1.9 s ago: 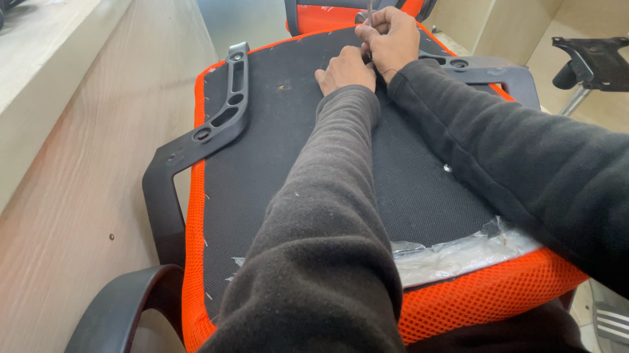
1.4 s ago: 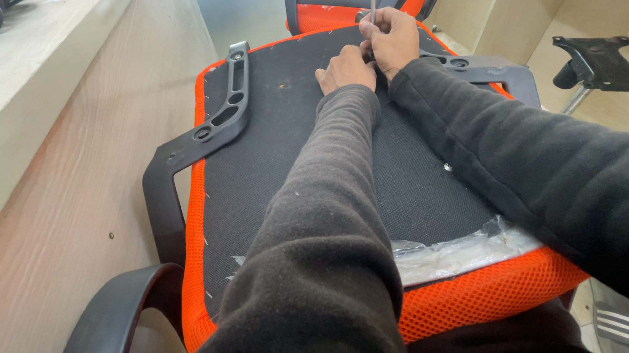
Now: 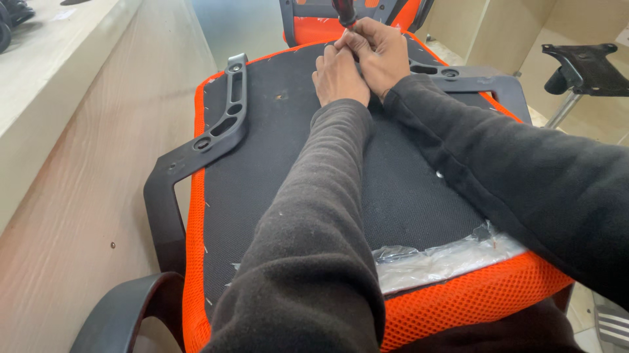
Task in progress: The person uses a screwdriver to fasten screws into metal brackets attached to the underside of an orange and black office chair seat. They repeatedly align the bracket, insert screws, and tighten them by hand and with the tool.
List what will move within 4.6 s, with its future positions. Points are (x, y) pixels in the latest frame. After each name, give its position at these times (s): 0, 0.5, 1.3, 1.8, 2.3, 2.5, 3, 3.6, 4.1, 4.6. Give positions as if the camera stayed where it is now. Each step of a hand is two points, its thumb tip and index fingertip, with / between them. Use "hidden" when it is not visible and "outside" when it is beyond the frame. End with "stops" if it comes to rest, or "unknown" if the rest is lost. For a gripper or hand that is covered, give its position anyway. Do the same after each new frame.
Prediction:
screwdriver with dark red handle: (346, 16) (340, 19) (337, 65) (344, 71) stops
left hand: (357, 62)/(351, 53) (346, 49)/(338, 58) (339, 85)/(332, 95) (341, 90)/(335, 101) stops
right hand: (349, 34)/(344, 41) (350, 51)/(350, 52) (363, 77)/(370, 76) (365, 81)/(358, 77) (365, 82)/(356, 80) (362, 81)/(364, 71) (364, 78)/(363, 76) (368, 78)/(363, 74) (363, 76)/(361, 76) (362, 79)/(369, 75)

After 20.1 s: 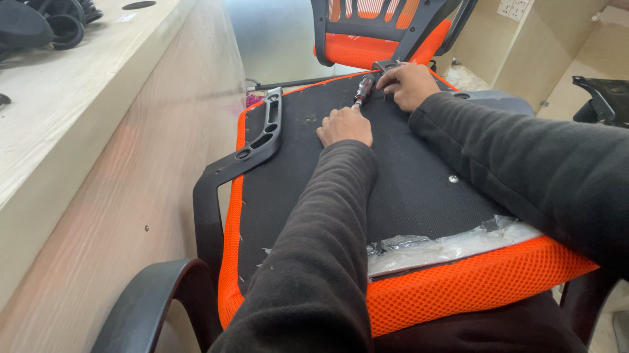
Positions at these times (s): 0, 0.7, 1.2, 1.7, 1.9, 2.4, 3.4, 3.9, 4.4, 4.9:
screwdriver with dark red handle: (362, 94) (363, 94) (362, 93) (362, 93) (362, 93) (363, 91) (362, 93) (364, 94) (352, 80) (360, 87)
black hex key: (384, 94) (386, 95) (385, 94) (385, 93) (384, 95) (386, 94) (386, 91) (388, 76) hidden hidden
left hand: (356, 106)/(350, 117) (357, 107)/(352, 117) (356, 106)/(350, 117) (355, 106)/(351, 117) (354, 107)/(350, 117) (356, 105)/(352, 115) (356, 106)/(351, 116) (358, 107)/(352, 118) (342, 104)/(346, 113) (351, 108)/(349, 115)
right hand: (387, 91)/(380, 85) (388, 89)/(385, 87) (383, 91)/(387, 88) (389, 90)/(381, 85) (389, 93)/(379, 87) (387, 88)/(384, 85) (391, 88)/(378, 85) (394, 72)/(390, 70) (357, 134)/(353, 133) (354, 125)/(346, 117)

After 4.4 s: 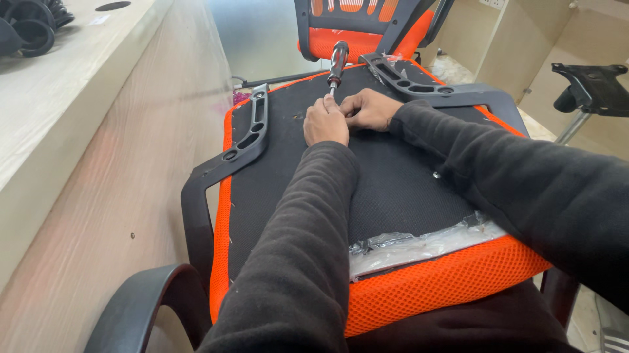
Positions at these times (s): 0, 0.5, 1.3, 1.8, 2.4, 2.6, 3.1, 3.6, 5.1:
screwdriver with dark red handle: (336, 71) (344, 78) (328, 65) (326, 64) (318, 74) (330, 78) (333, 79) (337, 81) (321, 74)
small metal screw: hidden hidden (342, 109) (343, 104) (372, 94) (367, 93) (361, 92) (358, 90) (370, 92)
left hand: (326, 96)/(331, 105) (336, 99)/(335, 107) (316, 94)/(329, 105) (311, 96)/(327, 103) (311, 100)/(324, 104) (318, 101)/(327, 109) stops
right hand: (343, 126)/(339, 125) (339, 117)/(331, 109) (327, 116)/(324, 104) (345, 96)/(342, 93) (376, 90)/(373, 84) (368, 87)/(367, 81) (362, 90)/(361, 82) (360, 89)/(357, 84) (369, 87)/(368, 82)

